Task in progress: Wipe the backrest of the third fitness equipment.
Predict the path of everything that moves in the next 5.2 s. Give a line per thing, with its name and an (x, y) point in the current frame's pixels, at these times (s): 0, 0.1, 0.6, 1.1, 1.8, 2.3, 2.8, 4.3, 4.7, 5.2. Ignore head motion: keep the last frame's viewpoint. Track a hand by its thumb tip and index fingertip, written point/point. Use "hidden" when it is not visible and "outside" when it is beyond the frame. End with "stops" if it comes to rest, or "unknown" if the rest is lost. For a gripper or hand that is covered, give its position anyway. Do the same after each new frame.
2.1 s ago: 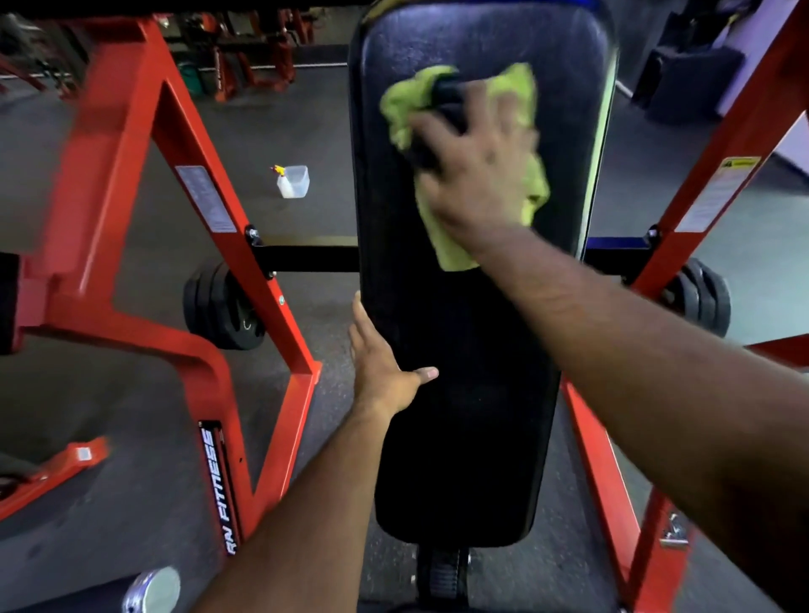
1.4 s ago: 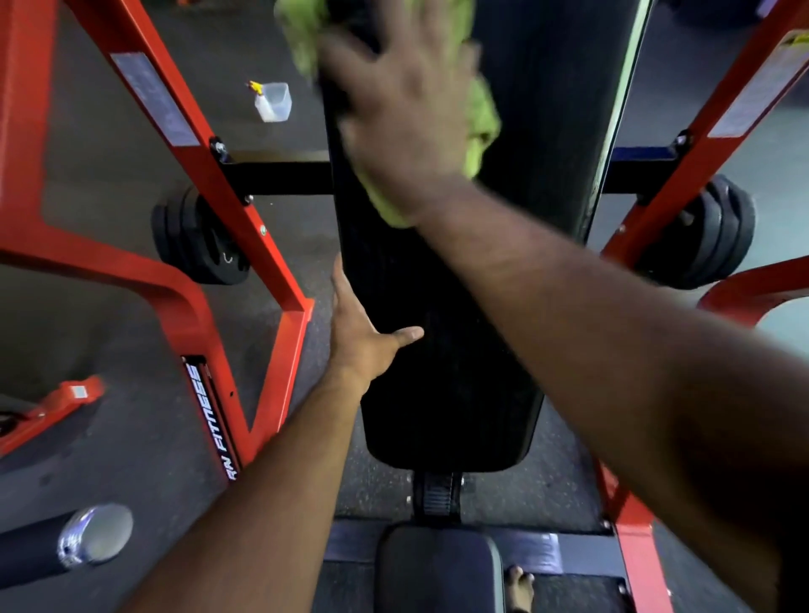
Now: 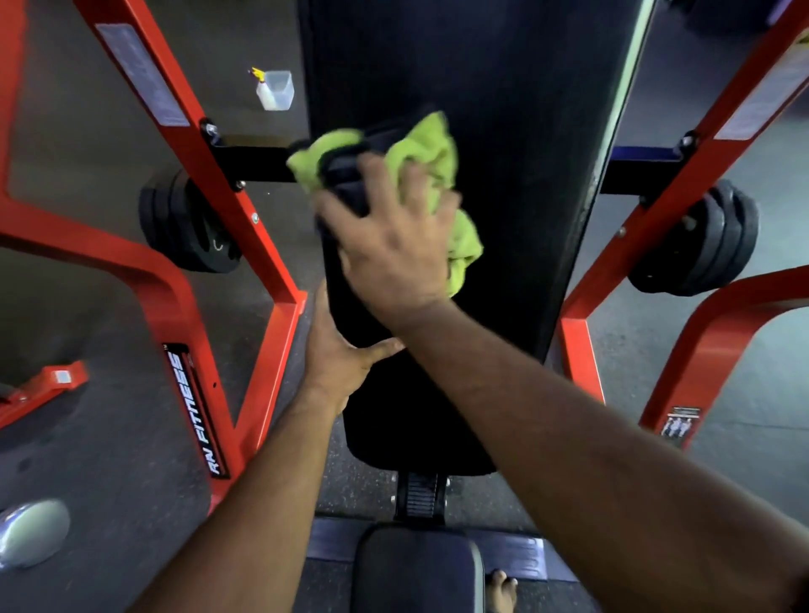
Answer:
green and dark gray towel: (392, 192) (370, 265) (453, 267) (509, 349) (464, 336) (461, 429) (399, 453) (404, 462) (489, 396) (447, 480)
left hand: (399, 349)/(353, 292) (406, 340)/(388, 303) (410, 419)/(356, 362) (384, 470)/(339, 395) (386, 462)/(369, 435) (338, 475)/(399, 463) (339, 482)/(391, 460) (330, 487)/(383, 473) (325, 482)/(391, 471) (342, 456)/(384, 463)
right hand: (347, 231)/(330, 205) (336, 291)/(317, 289) (409, 288)/(397, 264) (485, 361)/(477, 334) (432, 354)/(423, 330) (444, 465)/(426, 449) (381, 490)/(376, 487) (385, 496)/(377, 499) (473, 421)/(456, 409) (440, 503)/(432, 483)

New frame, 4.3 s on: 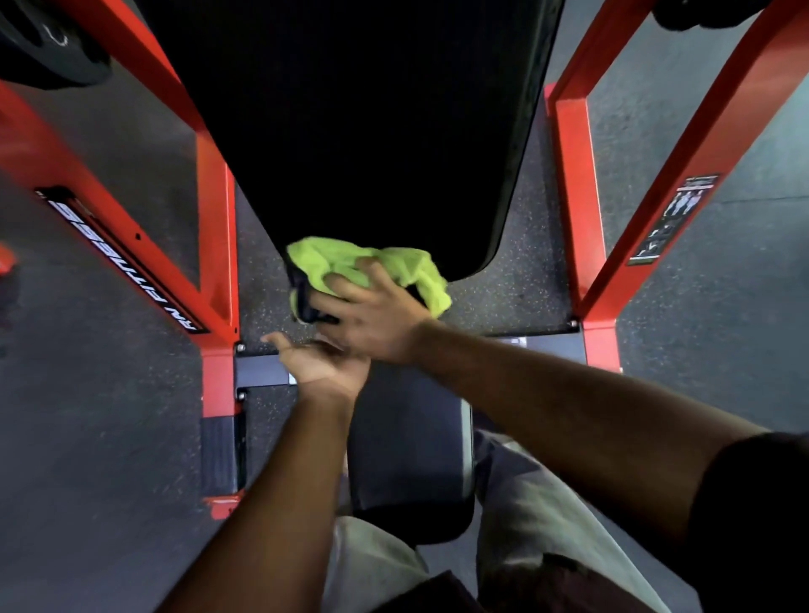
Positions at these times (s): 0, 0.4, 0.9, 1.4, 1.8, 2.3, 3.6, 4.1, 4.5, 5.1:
green and dark gray towel: (364, 278) (460, 159) (418, 289) (476, 270) (504, 173) (497, 154) outside outside outside outside
left hand: (279, 317)/(342, 294) (271, 312)/(354, 292) (276, 278)/(339, 282) (401, 284)/(428, 297) (392, 278)/(417, 290) (388, 254)/(412, 269) outside/(372, 114) outside/(372, 111) outside unknown
right hand: (346, 317)/(339, 321) (440, 204)/(414, 188) (410, 314)/(399, 294) (530, 245)/(512, 238) (565, 94)/(542, 94) (573, 74)/(554, 82) outside outside unknown

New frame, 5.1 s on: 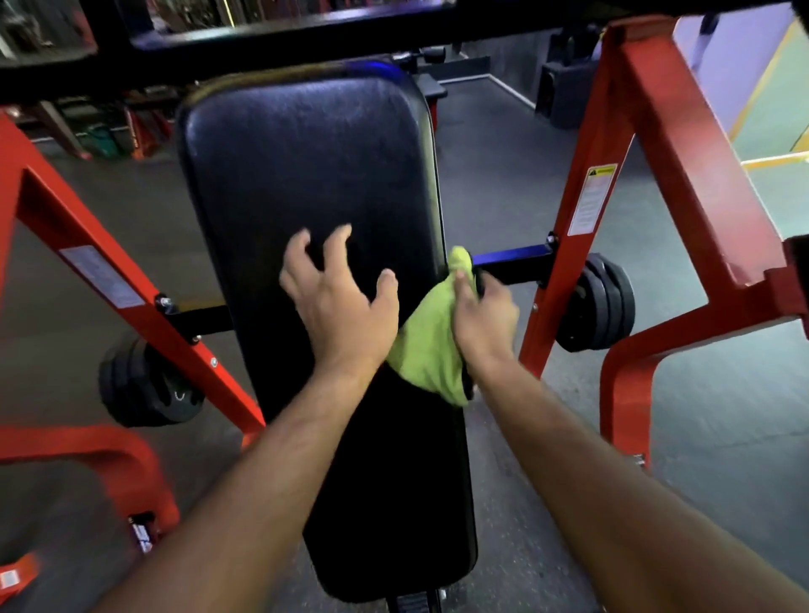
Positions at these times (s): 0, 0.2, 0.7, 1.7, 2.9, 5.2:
green and dark gray towel: (436, 331) (429, 279) (428, 242) (347, 92) (229, 209) hidden
left hand: (386, 260)/(354, 218) (389, 227)/(368, 161) (389, 234)/(361, 173) (354, 215)/(273, 180) (349, 311)/(271, 287) unknown
right hand: (459, 252)/(456, 267) (464, 228)/(455, 245) (452, 176)/(444, 199) (250, 32)/(268, 29) (176, 264)/(165, 224) unknown

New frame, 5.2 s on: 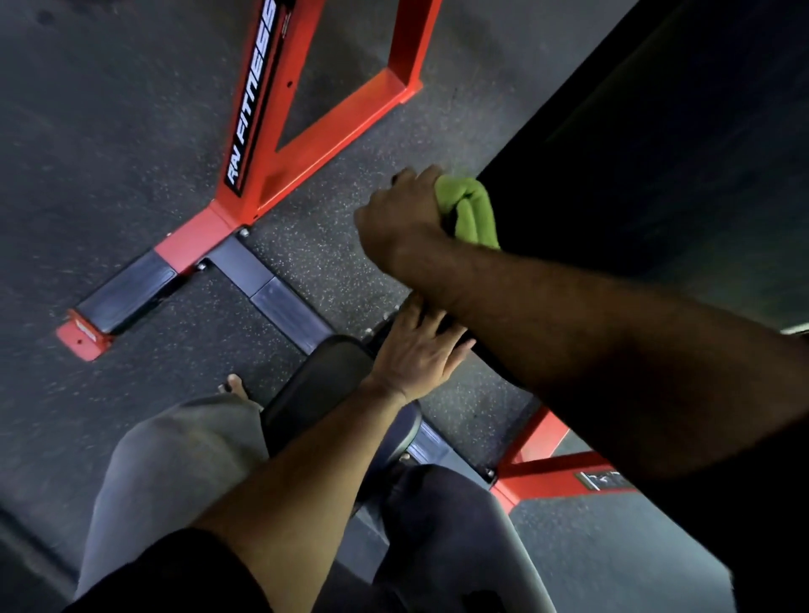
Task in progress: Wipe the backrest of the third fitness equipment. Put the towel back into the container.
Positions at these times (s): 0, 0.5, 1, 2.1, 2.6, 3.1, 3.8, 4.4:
green and dark gray towel: hidden hidden (457, 378) (666, 366) (781, 435) outside hidden hidden

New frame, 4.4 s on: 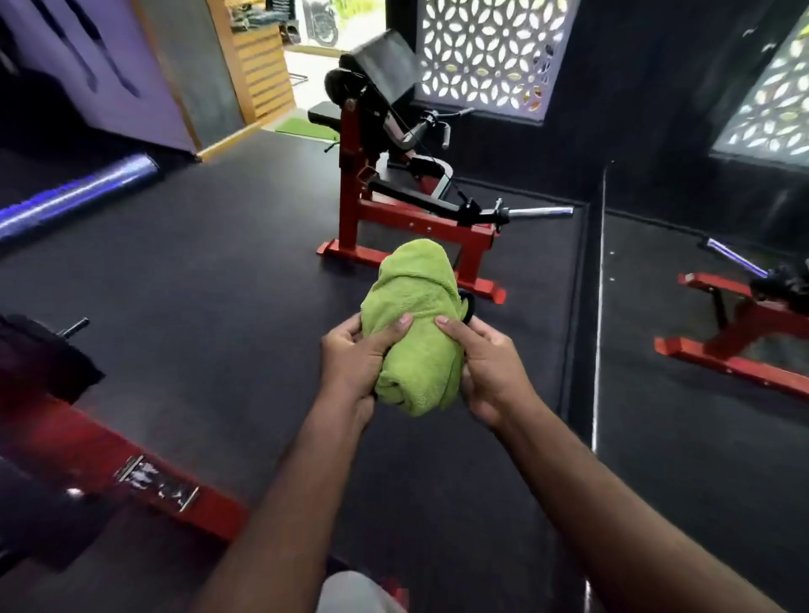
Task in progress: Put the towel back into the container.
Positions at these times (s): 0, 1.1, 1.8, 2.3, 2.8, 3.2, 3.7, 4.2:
green and dark gray towel: (413, 326) (247, 98) (42, 95) outside outside outside outside outside
left hand: (411, 318)/(396, 308) (244, 95)/(239, 97) (31, 89)/(25, 91) outside outside outside outside outside
right hand: (436, 318)/(432, 311) (256, 94)/(253, 97) (41, 85)/(39, 91) outside outside outside outside outside

